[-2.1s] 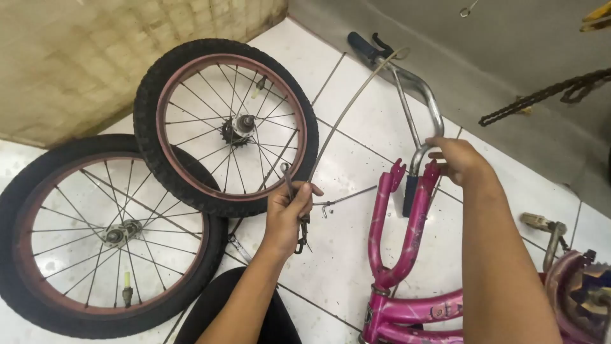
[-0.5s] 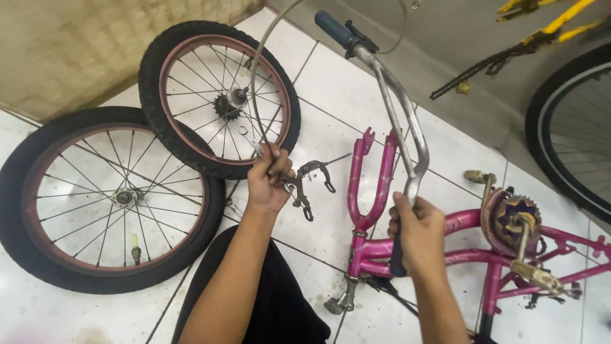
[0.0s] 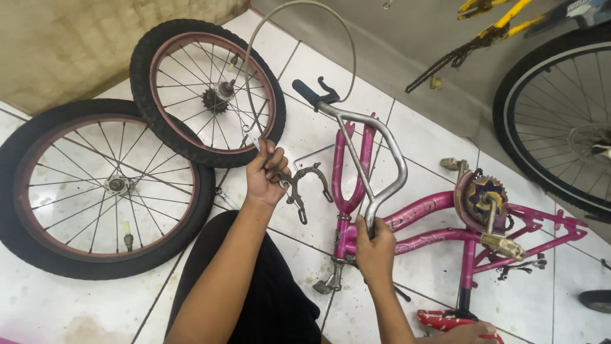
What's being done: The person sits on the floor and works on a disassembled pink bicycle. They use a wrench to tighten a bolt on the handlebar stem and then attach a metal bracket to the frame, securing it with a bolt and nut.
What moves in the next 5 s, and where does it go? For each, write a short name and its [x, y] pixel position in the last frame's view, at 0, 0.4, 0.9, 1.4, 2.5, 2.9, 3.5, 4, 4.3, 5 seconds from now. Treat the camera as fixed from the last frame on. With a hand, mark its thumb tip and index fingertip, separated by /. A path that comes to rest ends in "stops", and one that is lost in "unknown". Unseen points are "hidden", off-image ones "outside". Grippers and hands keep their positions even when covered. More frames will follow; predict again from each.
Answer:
metal brake caliper with cable: [305, 182] [307, 186] [326, 212] [361, 238] [390, 263] [413, 255] [395, 249] [395, 248] [391, 244] [385, 236]
small silver wrench: [256, 143] [259, 141] [298, 155] [332, 186] [365, 210] [375, 226] [363, 220] [357, 208] stops
left hand: [259, 140]/[268, 152] [265, 140]/[273, 156] [305, 157]/[311, 178] [336, 190]/[332, 209] [386, 234]/[383, 223] [392, 244]/[390, 250] [374, 230]/[375, 239] [370, 224]/[370, 223] [375, 224]/[374, 225] [364, 232]/[371, 221]
right hand: [360, 219]/[362, 235] [354, 212]/[362, 216] [421, 261]/[426, 245] [375, 263]/[388, 228] [400, 257]/[385, 247] [429, 250]/[412, 233] [388, 260]/[407, 230] [388, 257]/[407, 236] [386, 257]/[404, 236] [384, 249]/[403, 225]

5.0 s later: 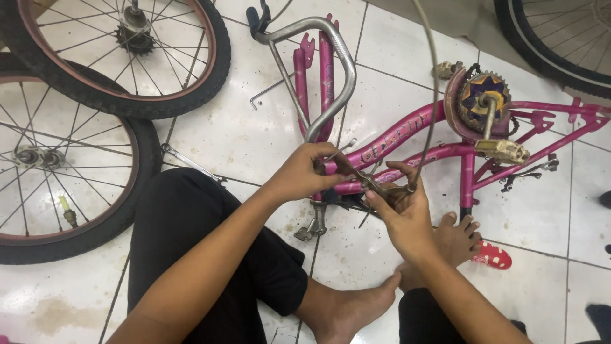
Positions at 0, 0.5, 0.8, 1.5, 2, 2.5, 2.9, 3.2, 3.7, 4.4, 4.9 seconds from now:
metal brake caliper with cable: [368, 182] [372, 188] [362, 189] [355, 186] stops
left hand: [344, 180]/[351, 167] [366, 165]/[359, 178] [354, 176]/[356, 179] [353, 174]/[353, 176] [353, 177]/[354, 175] stops
right hand: [367, 196]/[388, 166] [368, 196]/[374, 185] [371, 217]/[382, 185] [374, 185]/[382, 177] [368, 192]/[378, 174] [377, 180]/[380, 180] [372, 186]/[377, 179] [370, 193]/[386, 173] [371, 190]/[382, 178] [376, 188]/[380, 180] [377, 187]/[380, 184]

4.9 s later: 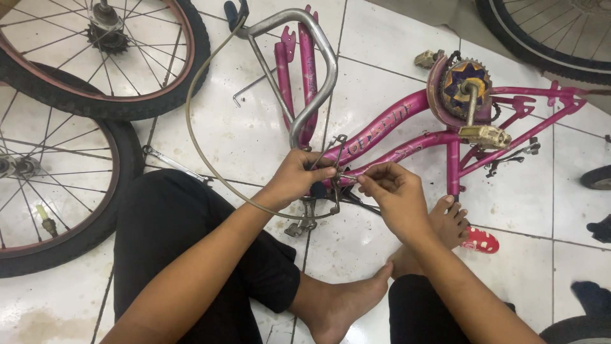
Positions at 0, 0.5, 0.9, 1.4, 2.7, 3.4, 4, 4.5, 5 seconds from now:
metal brake caliper with cable: [337, 176] [336, 176] [337, 175] [337, 173] [336, 174] [337, 174] [339, 176] [345, 181] [364, 173]
small silver wrench: [323, 154] [322, 155] [322, 155] [322, 154] [319, 153] [320, 152] [322, 154] [314, 144] [301, 131]
left hand: [336, 173]/[337, 167] [335, 172]/[335, 165] [335, 172]/[335, 166] [335, 171]/[335, 164] [333, 169]/[333, 161] [333, 169]/[332, 163] [339, 172]/[335, 166] [339, 155]/[336, 164] [327, 141]/[327, 137]
right hand: [360, 180]/[364, 176] [358, 185]/[365, 171] [355, 183]/[365, 167] [363, 172]/[363, 171] [355, 176]/[360, 175] [356, 177]/[355, 190] [359, 173]/[357, 185] [367, 190]/[355, 177] [356, 177]/[353, 200]

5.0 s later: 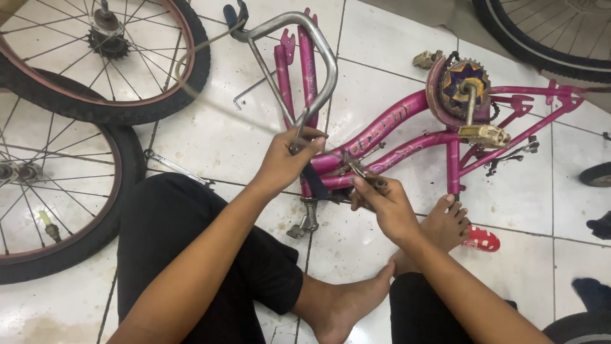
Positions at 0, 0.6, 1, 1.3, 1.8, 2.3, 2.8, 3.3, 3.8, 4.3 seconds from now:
metal brake caliper with cable: [363, 173] [361, 170] [355, 172] [353, 173] [353, 171] [349, 171] [343, 172] [343, 164] [333, 172] [333, 175]
small silver wrench: [299, 132] [316, 158] [311, 157] [313, 164] [314, 168] [310, 161] [303, 152] [301, 165] [311, 159] [315, 160]
left hand: [325, 142]/[325, 137] [330, 145]/[326, 176] [324, 141]/[321, 171] [330, 147]/[312, 170] [332, 152]/[312, 173] [332, 149]/[310, 169] [320, 140]/[319, 170] [329, 147]/[327, 178] [333, 157]/[328, 171] [338, 163]/[338, 172]
right hand: [355, 177]/[353, 200] [373, 165]/[363, 188] [362, 169]/[352, 188] [360, 168]/[350, 187] [358, 164]/[367, 194] [353, 163]/[357, 191] [346, 161]/[337, 187] [364, 176]/[352, 169] [344, 181]/[349, 161] [343, 186]/[354, 164]

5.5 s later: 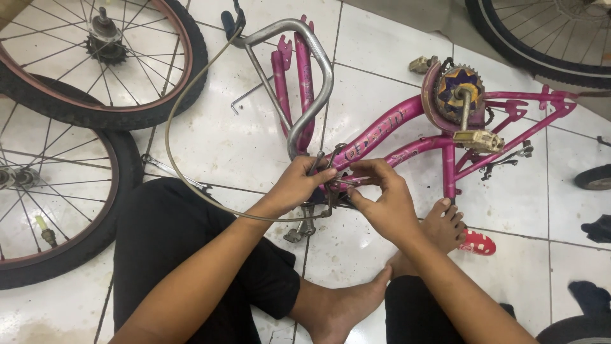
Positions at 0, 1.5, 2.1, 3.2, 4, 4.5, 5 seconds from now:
metal brake caliper with cable: [332, 182] [333, 184] [334, 183] [336, 187] [333, 179] [300, 144] [303, 152]
small silver wrench: [316, 164] [361, 185] [363, 187] [367, 190] [364, 184] [335, 218] [314, 210]
left hand: [336, 172]/[336, 180] [343, 173]/[336, 188] [342, 170]/[333, 187] [342, 170]/[340, 185] [340, 162]/[336, 179] [297, 123]/[301, 139] [301, 127]/[304, 142]
right hand: [349, 193]/[353, 167] [358, 188]/[361, 186] [355, 189]/[359, 185] [352, 194]/[354, 179] [357, 179]/[359, 178] [325, 219]/[323, 221] [324, 211]/[320, 209]

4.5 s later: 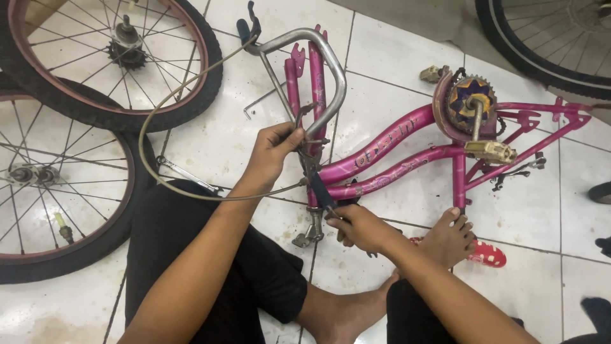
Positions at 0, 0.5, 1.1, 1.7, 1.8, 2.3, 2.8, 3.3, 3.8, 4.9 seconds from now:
metal brake caliper with cable: [307, 148] [310, 156] [310, 157] [312, 157] [312, 158] [311, 155] [303, 150] [302, 152] [313, 171] [329, 176]
small silver wrench: [342, 222] [321, 213] [326, 207] [349, 192] [348, 192] [343, 163] [325, 190] [327, 198] [360, 171] [355, 184]
pink bicycle frame: [423, 133] [423, 133] [423, 133] [423, 133] [423, 133] [423, 119] stops
left hand: [305, 127]/[309, 143] [309, 131]/[312, 146] [310, 133]/[314, 146] [313, 133]/[315, 148] [314, 135]/[316, 148] [309, 131]/[313, 146] [296, 122]/[304, 136] [301, 123]/[309, 136] [326, 146]/[329, 155] [337, 164]/[337, 175]
right hand: [332, 223]/[329, 225] [331, 215]/[327, 213] [337, 212]/[339, 213] [358, 205]/[360, 185] [357, 202]/[355, 185] [355, 177]/[361, 166] [339, 198]/[337, 197] [339, 207]/[336, 205] [349, 181]/[352, 171] [347, 189]/[354, 179]

